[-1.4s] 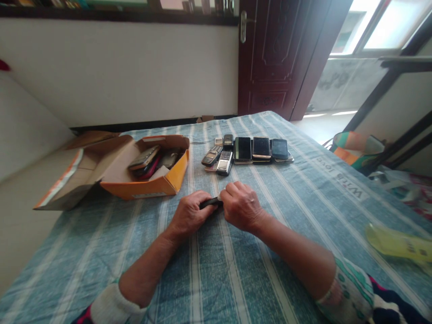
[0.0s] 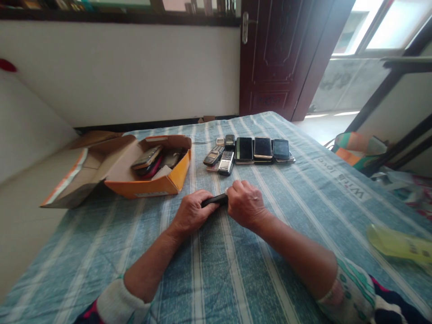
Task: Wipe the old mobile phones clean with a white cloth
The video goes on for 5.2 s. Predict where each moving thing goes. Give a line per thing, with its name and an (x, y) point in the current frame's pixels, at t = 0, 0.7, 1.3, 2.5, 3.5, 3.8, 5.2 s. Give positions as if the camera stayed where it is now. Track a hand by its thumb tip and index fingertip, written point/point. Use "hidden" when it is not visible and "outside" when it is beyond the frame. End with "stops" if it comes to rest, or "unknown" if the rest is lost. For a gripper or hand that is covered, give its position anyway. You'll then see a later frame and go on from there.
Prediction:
black mobile phone: (214, 200) (210, 201) (209, 203) (220, 185) (223, 187) (219, 189) (217, 191)
white cloth: hidden (220, 198) (216, 199) (229, 177) (233, 177) (226, 182) (220, 183)
left hand: (217, 203)/(217, 205) (217, 203)/(216, 206) (217, 202)/(216, 206) (220, 189)/(220, 190) (225, 198)/(222, 185) (220, 197)/(220, 180) (222, 196)/(217, 172)
right hand: (232, 196)/(231, 198) (225, 200)/(225, 204) (221, 201)/(220, 205) (236, 177)/(227, 180) (240, 178)/(230, 178) (233, 182)/(226, 185) (222, 189)/(222, 192)

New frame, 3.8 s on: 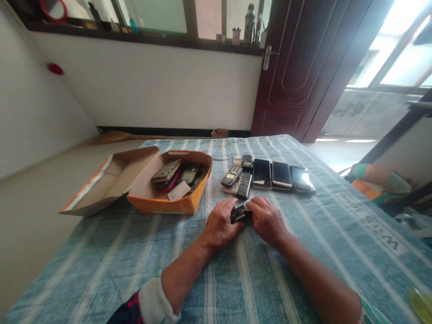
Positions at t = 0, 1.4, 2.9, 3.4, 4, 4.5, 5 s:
black mobile phone: (238, 213) (236, 215) (244, 212) (244, 213) (247, 212) (245, 211) (244, 210)
white cloth: (247, 206) (239, 206) (254, 199) (253, 199) (253, 199) (260, 201) (269, 209)
left hand: (239, 222)/(240, 203) (241, 221)/(238, 194) (238, 222)/(240, 203) (240, 218)/(245, 197) (241, 220)/(246, 205) (242, 221)/(240, 207) (244, 219)/(239, 215)
right hand: (254, 208)/(246, 210) (242, 213)/(241, 216) (261, 201)/(250, 200) (248, 205)/(245, 210) (260, 203)/(252, 206) (264, 204)/(254, 208) (271, 208)/(260, 207)

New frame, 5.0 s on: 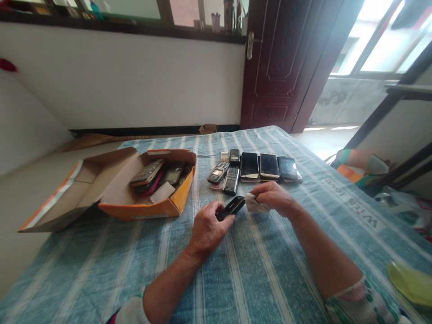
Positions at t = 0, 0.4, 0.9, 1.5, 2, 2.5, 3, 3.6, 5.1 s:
black mobile phone: (231, 208) (231, 204) (229, 209) (235, 213) (222, 221) (231, 218) stops
white cloth: (256, 204) (255, 197) (253, 198) (250, 192) (220, 213) (242, 204) (228, 217) (240, 211) (235, 208)
left hand: (232, 217)/(226, 213) (228, 207)/(224, 216) (219, 206)/(220, 214) (231, 227)/(232, 216) (228, 234)/(222, 219) (227, 232)/(222, 219) (226, 227)/(222, 218) (229, 232)/(222, 219) (225, 230)/(222, 218)
right hand: (258, 202)/(247, 202) (257, 196)/(247, 192) (257, 197)/(245, 192) (254, 191)/(246, 186) (224, 218)/(221, 220) (246, 208)/(240, 209) (229, 227)/(224, 223) (243, 221)/(235, 215) (239, 215)/(232, 213)

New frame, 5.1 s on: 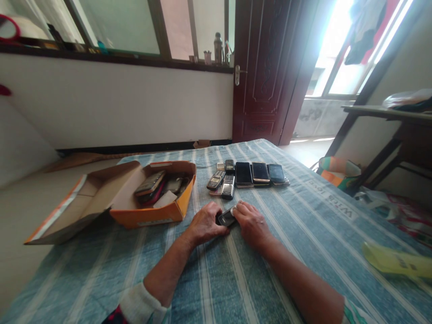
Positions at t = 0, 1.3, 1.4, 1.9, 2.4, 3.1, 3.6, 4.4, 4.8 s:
black mobile phone: (227, 218) (227, 219) (226, 218) (228, 218) (226, 218) (229, 216) (231, 215) (233, 214) (236, 215)
white cloth: (234, 211) (234, 212) (229, 215) (235, 212) (228, 217) (233, 218) (242, 207) (244, 209) (248, 204)
right hand: (237, 216)/(231, 215) (238, 218)/(231, 215) (232, 223)/(227, 221) (242, 218)/(232, 217) (233, 225)/(225, 225) (237, 225)/(230, 225) (247, 215)/(238, 216) (253, 215)/(242, 214) (258, 209)/(244, 203)

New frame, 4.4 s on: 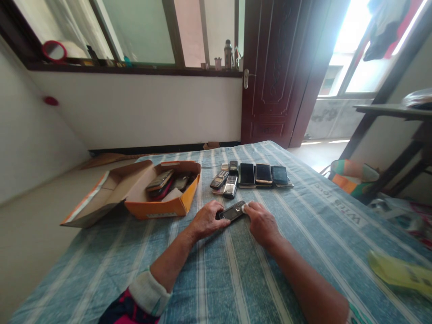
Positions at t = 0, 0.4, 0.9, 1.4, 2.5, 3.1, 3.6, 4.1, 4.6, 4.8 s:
white cloth: (244, 208) (247, 203) (237, 207) (229, 208) (244, 204) (235, 210) (233, 212) (239, 209) (239, 220) (238, 221)
left hand: (229, 223)/(226, 217) (228, 224)/(225, 216) (228, 223)/(229, 217) (228, 218)/(230, 210) (231, 224)/(235, 219) (232, 215)/(232, 221) (230, 214)/(231, 222) (229, 204)/(228, 213) (228, 202)/(229, 206) (228, 201)/(230, 204)
right hand: (252, 214)/(242, 213) (257, 209)/(244, 202) (240, 216)/(231, 214) (228, 222)/(222, 220) (249, 209)/(242, 205) (241, 215)/(231, 212) (239, 217)/(228, 215) (239, 213)/(233, 211) (238, 217)/(233, 210) (236, 216)/(232, 212)

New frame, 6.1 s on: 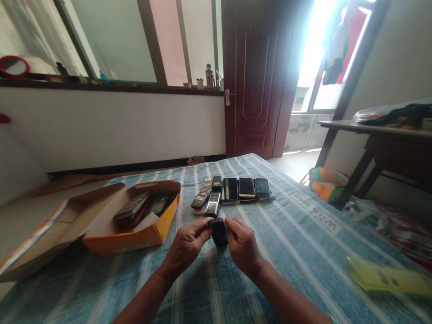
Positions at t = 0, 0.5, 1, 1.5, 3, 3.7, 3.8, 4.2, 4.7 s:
black mobile phone: (219, 231) (214, 235) (210, 238) (211, 234) (206, 241) (209, 240) (211, 241) (217, 242) (219, 244)
white cloth: (225, 222) (221, 227) (215, 230) (221, 229) (211, 233) (215, 231) (216, 232) (222, 230) (226, 227)
left hand: (214, 230)/(217, 222) (208, 233)/(209, 230) (208, 236)/(208, 236) (205, 230)/(206, 229) (209, 238)/(213, 240) (208, 238)/(212, 241) (209, 238)/(211, 242) stops
right hand: (229, 229)/(218, 227) (227, 238)/(215, 236) (226, 242)/(210, 231) (231, 239)/(218, 230) (212, 243)/(206, 240) (218, 240)/(211, 239) (220, 240)/(213, 238) (226, 237)/(218, 233) (233, 235)/(222, 230)

